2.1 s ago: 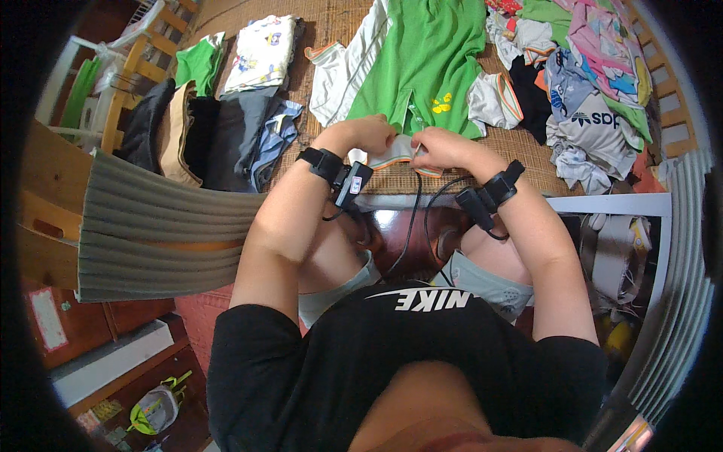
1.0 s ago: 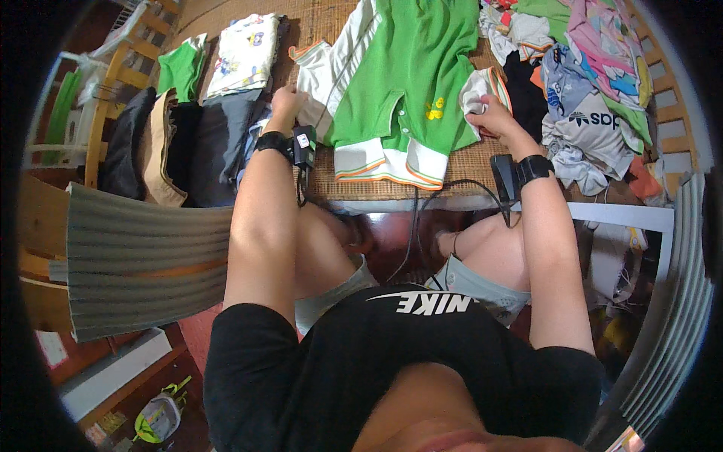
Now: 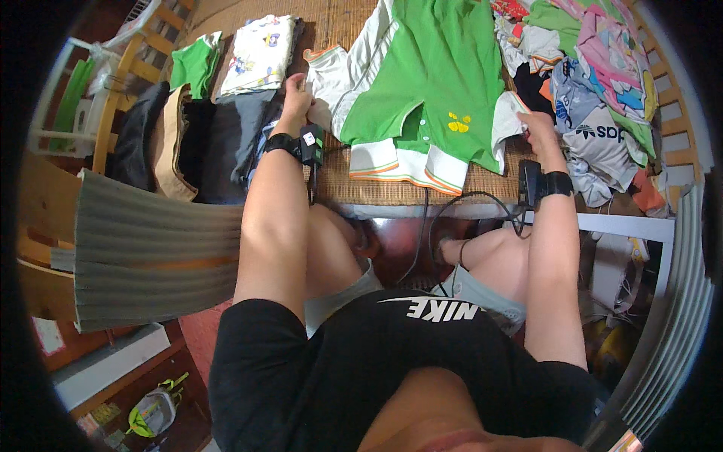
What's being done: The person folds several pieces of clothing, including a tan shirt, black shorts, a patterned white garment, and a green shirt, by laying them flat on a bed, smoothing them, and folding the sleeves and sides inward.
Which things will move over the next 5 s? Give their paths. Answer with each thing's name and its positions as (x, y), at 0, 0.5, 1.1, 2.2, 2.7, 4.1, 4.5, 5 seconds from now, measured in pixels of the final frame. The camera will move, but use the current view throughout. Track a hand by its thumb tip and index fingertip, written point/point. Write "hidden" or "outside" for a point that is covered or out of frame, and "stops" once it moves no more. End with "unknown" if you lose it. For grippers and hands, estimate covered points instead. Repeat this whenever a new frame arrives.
left hand: (309, 88)/(305, 78) (314, 74)/(320, 65) (326, 63)/(329, 35) (335, 104)/(340, 100) (321, 110)/(336, 100) (335, 90)/(335, 97) (343, 106)/(336, 111) (345, 107)/(336, 119)
right hand: (516, 116)/(519, 119) (542, 114)/(544, 109) (560, 111)/(561, 98) (504, 149)/(513, 121) (479, 150)/(472, 134) (487, 125)/(489, 132) (490, 132)/(494, 134) (494, 130)/(488, 124)

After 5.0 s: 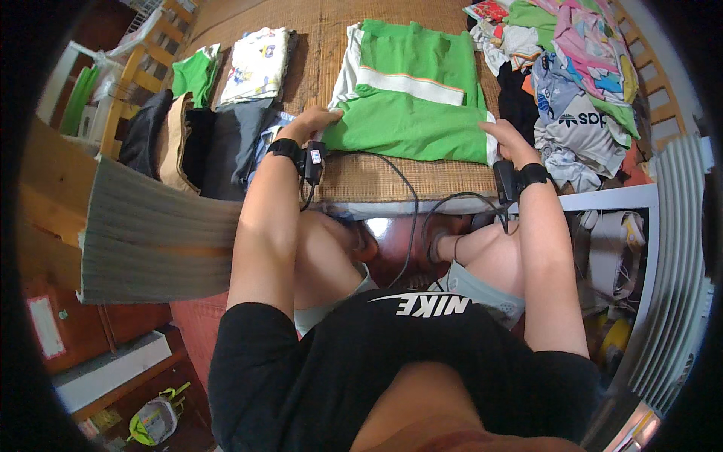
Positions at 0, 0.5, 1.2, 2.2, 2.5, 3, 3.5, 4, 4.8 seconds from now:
green and white polo shirt: (411, 95) (413, 99) (395, 100) (395, 109) (395, 107) (395, 101) (395, 81) (395, 78) (394, 83)
left hand: (341, 113)/(333, 125) (350, 103)/(337, 106) (313, 68)/(313, 61) (327, 27)/(329, 29) (314, 37)/(312, 37) (312, 29)/(313, 23) (333, 95)/(313, 92) (329, 105)/(311, 101) (326, 127)/(320, 114)
right hand: (482, 129)/(477, 124) (484, 126)/(497, 121) (478, 49)/(481, 45) (465, 38)/(465, 34) (470, 41)/(469, 36) (469, 35)/(472, 29) (474, 73)/(493, 85) (466, 134)/(473, 133) (475, 118)/(478, 118)

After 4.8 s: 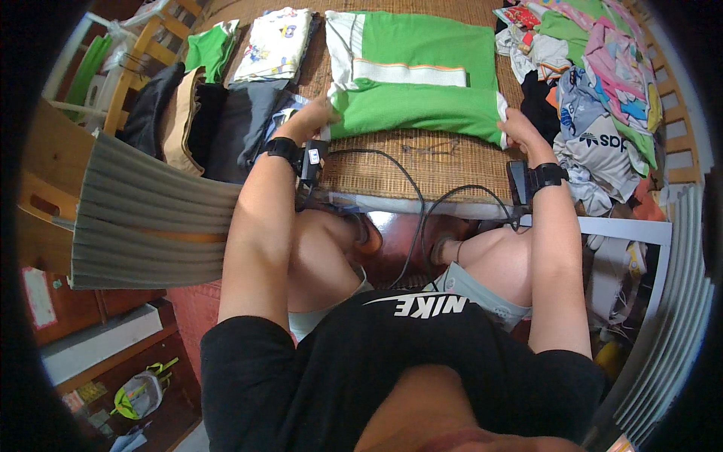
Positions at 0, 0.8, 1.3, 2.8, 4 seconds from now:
left hand: (339, 114)/(334, 100) (357, 85)/(337, 83) (357, 74)/(351, 75) (338, 122)/(352, 110) (338, 66)/(332, 65)
right hand: (493, 122)/(496, 122) (487, 99)/(501, 93) (469, 89)/(475, 86) (498, 140)/(490, 128) (483, 88)/(483, 92)

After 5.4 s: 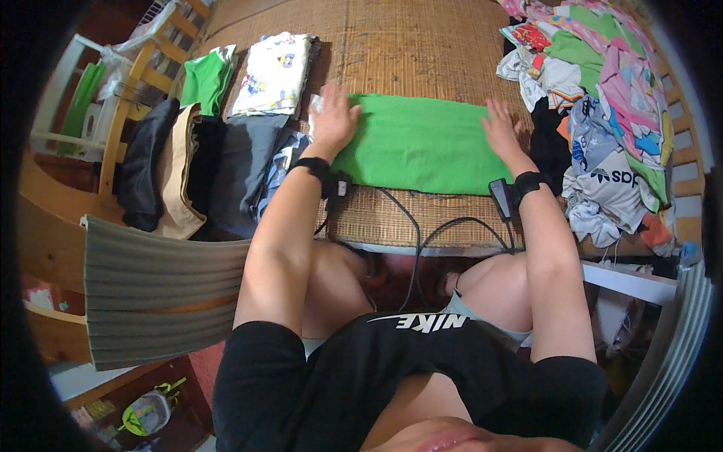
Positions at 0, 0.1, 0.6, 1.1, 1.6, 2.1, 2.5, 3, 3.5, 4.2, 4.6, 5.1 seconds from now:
green and white polo shirt: (416, 144) (416, 143) (417, 132) (416, 121) (412, 125) (419, 127) (414, 125) (410, 125) (414, 127) (432, 125) (465, 122) (463, 128)
left hand: (351, 111)/(341, 93) (370, 109)/(364, 87) (343, 96)/(341, 83) (331, 136)/(341, 128) (365, 115)/(361, 94) (330, 81)/(320, 82) (330, 90)/(311, 96) (328, 102)/(324, 111) (329, 101)/(313, 102) (418, 78)/(414, 74) (439, 91)/(426, 75) (441, 119)/(441, 123)
right hand: (483, 121)/(490, 103) (479, 121)/(482, 101) (494, 114)/(497, 102) (505, 150)/(501, 145) (464, 136)/(465, 113) (501, 105)/(509, 104) (478, 106)/(488, 84) (443, 153)/(446, 123) (425, 157)/(423, 129) (461, 79)/(440, 85) (491, 110)/(489, 99) (488, 133)/(497, 132)

